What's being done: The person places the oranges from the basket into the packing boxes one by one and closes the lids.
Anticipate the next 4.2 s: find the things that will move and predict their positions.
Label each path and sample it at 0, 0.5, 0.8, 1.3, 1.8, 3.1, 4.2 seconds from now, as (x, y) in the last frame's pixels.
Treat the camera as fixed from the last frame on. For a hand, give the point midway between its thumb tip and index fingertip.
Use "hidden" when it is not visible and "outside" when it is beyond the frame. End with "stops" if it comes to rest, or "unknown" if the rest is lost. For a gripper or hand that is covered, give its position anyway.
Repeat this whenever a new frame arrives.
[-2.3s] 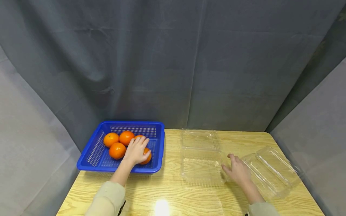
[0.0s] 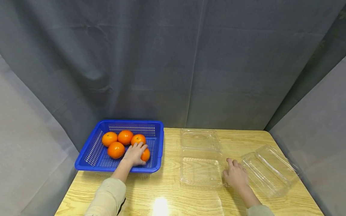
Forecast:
orange: (143, 154) (142, 151) (144, 148) (150, 140) (161, 138) (187, 150) (209, 158)
left hand: (153, 153) (152, 150) (154, 147) (160, 140) (171, 138) (195, 150) (216, 159)

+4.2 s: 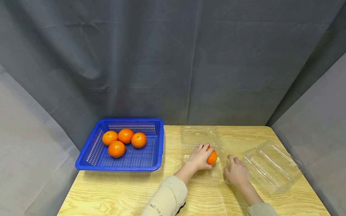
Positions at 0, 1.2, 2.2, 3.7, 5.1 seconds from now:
orange: (210, 156) (216, 160) (217, 159) (216, 162) (215, 162)
left hand: (217, 156) (224, 161) (223, 159) (223, 160) (202, 151)

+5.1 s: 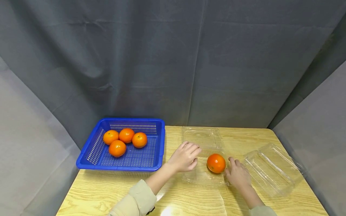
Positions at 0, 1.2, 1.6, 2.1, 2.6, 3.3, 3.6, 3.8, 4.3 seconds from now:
left hand: (203, 152) (159, 133) (151, 135) (152, 137) (152, 138) stops

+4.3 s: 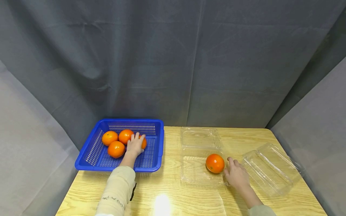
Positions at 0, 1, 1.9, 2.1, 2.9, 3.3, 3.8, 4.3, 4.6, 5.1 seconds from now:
orange: (139, 142) (140, 143) (146, 137) (149, 135) (169, 139) (180, 147) (192, 155) (200, 164) (203, 166) (205, 168)
left hand: (150, 141) (151, 141) (157, 136) (159, 134) (178, 140) (190, 147) (201, 156) (209, 164) (212, 167) (214, 169)

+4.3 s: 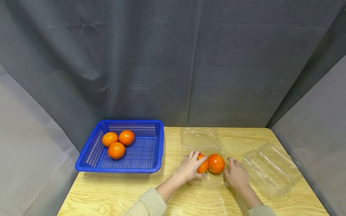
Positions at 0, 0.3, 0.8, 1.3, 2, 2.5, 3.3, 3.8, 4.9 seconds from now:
orange: (200, 164) (203, 166) (205, 168) (205, 170) (206, 172) stops
left hand: (209, 164) (212, 167) (214, 169) (215, 171) (216, 172) (217, 172) (217, 170) (215, 170) (190, 144)

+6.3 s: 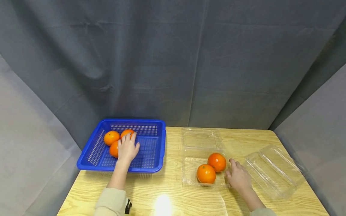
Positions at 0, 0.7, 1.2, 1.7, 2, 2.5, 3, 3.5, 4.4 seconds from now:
orange: (117, 149) (117, 149) (119, 149) (119, 149) (119, 149) (119, 149) (122, 146) (129, 141) (151, 135)
left hand: (144, 137) (131, 140) (129, 143) (129, 144) (129, 144) (129, 144) (132, 141) (138, 137) (160, 133)

